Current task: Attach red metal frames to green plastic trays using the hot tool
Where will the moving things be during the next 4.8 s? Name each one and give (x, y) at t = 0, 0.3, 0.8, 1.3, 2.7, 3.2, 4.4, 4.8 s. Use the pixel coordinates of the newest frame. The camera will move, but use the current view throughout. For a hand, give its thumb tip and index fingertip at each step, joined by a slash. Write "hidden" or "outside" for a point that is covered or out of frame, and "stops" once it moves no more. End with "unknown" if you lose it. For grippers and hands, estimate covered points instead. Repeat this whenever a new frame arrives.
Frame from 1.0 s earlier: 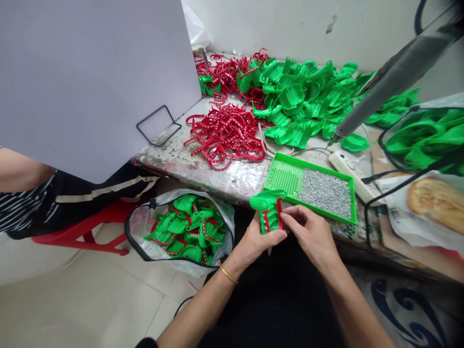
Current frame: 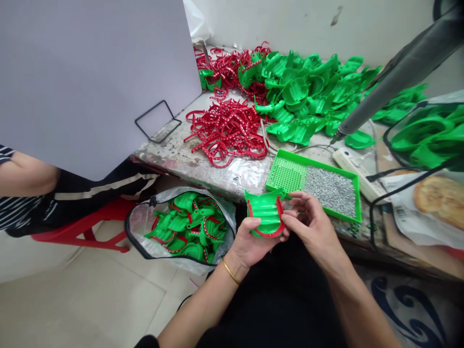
green plastic jaw piece: (265, 211) (263, 212) (264, 207) (263, 207) (281, 210) (280, 208) (278, 204) (279, 204)
red U-shaped toothed frame: (268, 233) (266, 234) (257, 218) (261, 221) (282, 226) (280, 224) (277, 220) (277, 221)
gray electric screwdriver: (388, 85) (388, 85) (388, 85) (388, 85) (388, 85) (384, 86) (344, 137) (342, 138)
left hand: (261, 220)/(284, 210) (256, 216)/(281, 208) (248, 219)/(284, 216) (257, 231)/(283, 214) (275, 209)/(300, 209) (274, 208)/(297, 208) stops
right hand: (283, 214)/(289, 197) (282, 214)/(285, 195) (264, 235)/(258, 225) (268, 237)/(264, 229) (368, 104)/(395, 87) (352, 95)/(348, 92) (320, 132)/(322, 134) (319, 132)/(322, 134)

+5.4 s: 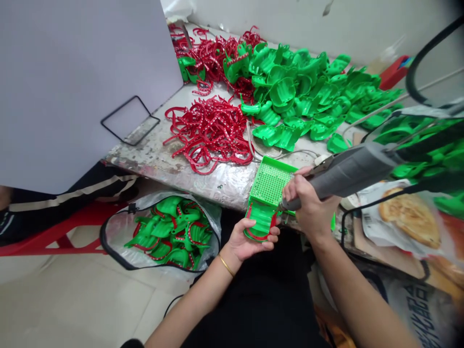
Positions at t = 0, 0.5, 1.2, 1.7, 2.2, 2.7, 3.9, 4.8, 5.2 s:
gray electric screwdriver: (341, 177) (333, 187) (332, 180) (330, 141) (322, 143) (347, 141) (293, 179) (325, 141) (322, 141)
left hand: (255, 223)/(277, 222) (255, 223)/(276, 221) (254, 220)/(276, 221) (255, 221)/(277, 221) (255, 222)/(277, 221) (254, 223)/(277, 221) (255, 224)/(267, 219) (257, 222)/(278, 221) (256, 222)/(278, 221)
right hand: (295, 177)/(298, 175) (292, 186)/(296, 185) (296, 181)/(298, 178) (303, 142)/(306, 143) (299, 143)/(301, 144) (305, 143)/(309, 145) (258, 179)/(263, 178) (301, 141)/(302, 141) (296, 142)/(298, 144)

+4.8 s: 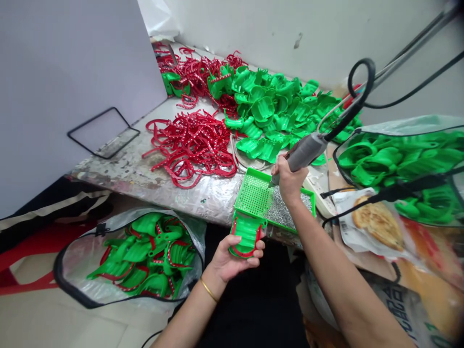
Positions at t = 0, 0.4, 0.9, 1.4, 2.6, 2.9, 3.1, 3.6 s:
green plastic jaw piece: (246, 234) (247, 233) (247, 234) (244, 234) (242, 236) (164, 246) hidden hidden
gray electric screwdriver: (301, 156) (298, 156) (323, 164) (305, 231) (306, 225) (336, 172) (350, 159) (352, 146)
left hand: (241, 239)/(263, 236) (240, 239)/(263, 235) (239, 238)/(263, 235) (240, 238)/(250, 232) (242, 245)/(251, 241) (173, 264)/(156, 238) (158, 256)/(139, 238) (271, 133)/(270, 128)
right hand: (279, 155)/(281, 156) (276, 157)/(277, 158) (286, 165)/(290, 164) (255, 230)/(258, 225) (265, 222)/(271, 214) (302, 169)/(312, 166) (311, 161)/(314, 156) (323, 155)/(324, 144)

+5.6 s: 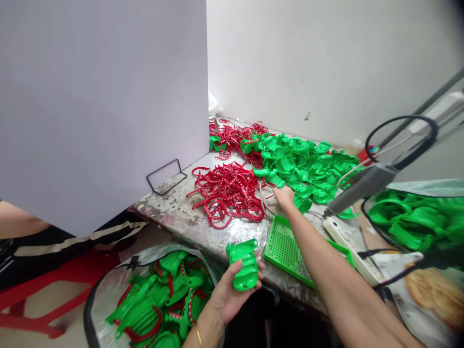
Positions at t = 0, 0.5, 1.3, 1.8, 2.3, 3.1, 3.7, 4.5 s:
green plastic jaw piece: (244, 265) (241, 263) (276, 299) (280, 281) (263, 301) (277, 335) (307, 321) (304, 316)
red U-shaped toothed frame: (268, 188) (279, 172) (294, 346) (289, 307) (271, 329) outside outside outside
left hand: (243, 261)/(256, 255) (238, 254)/(252, 253) (274, 295)/(279, 287) (275, 269)/(288, 266) (259, 296)/(276, 281) (271, 330)/(299, 319) outside/(335, 333) (296, 325)/(338, 344)
right hand: (274, 188)/(277, 190) (281, 175)/(280, 176) (268, 278)/(255, 264) (317, 249)/(313, 230) (282, 342)/outside outside (332, 327)/(324, 311) (326, 322)/(320, 317)

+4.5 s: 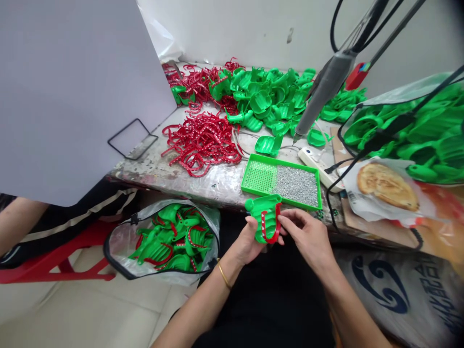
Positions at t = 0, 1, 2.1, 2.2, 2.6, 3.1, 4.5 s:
gray electric screwdriver: (323, 94) (323, 94) (323, 94) (323, 94) (312, 99) (290, 130) (289, 132)
green plastic jaw piece: (264, 216) (261, 214) (249, 209) stops
red U-shaped toothed frame: (271, 236) (265, 229) (251, 224) (250, 224) (249, 224) stops
left hand: (249, 218)/(287, 225) (276, 236)/(278, 224) (247, 213)/(266, 204) stops
right hand: (281, 216)/(280, 216) (274, 218)/(274, 218) (308, 132)/(342, 114) (303, 118)/(322, 104) (287, 112)/(287, 111) (269, 136)/(270, 136) (267, 137)/(270, 137)

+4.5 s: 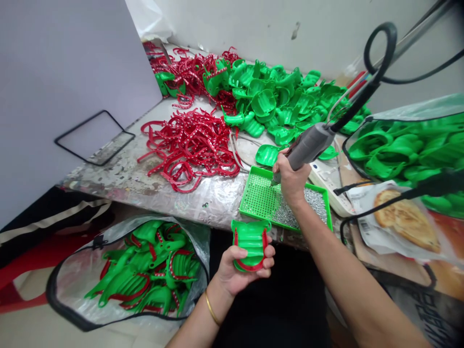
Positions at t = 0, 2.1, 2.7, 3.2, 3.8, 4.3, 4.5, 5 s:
gray electric screwdriver: (305, 150) hidden (307, 146) (307, 149) (343, 228) (332, 238) (340, 245) (356, 235)

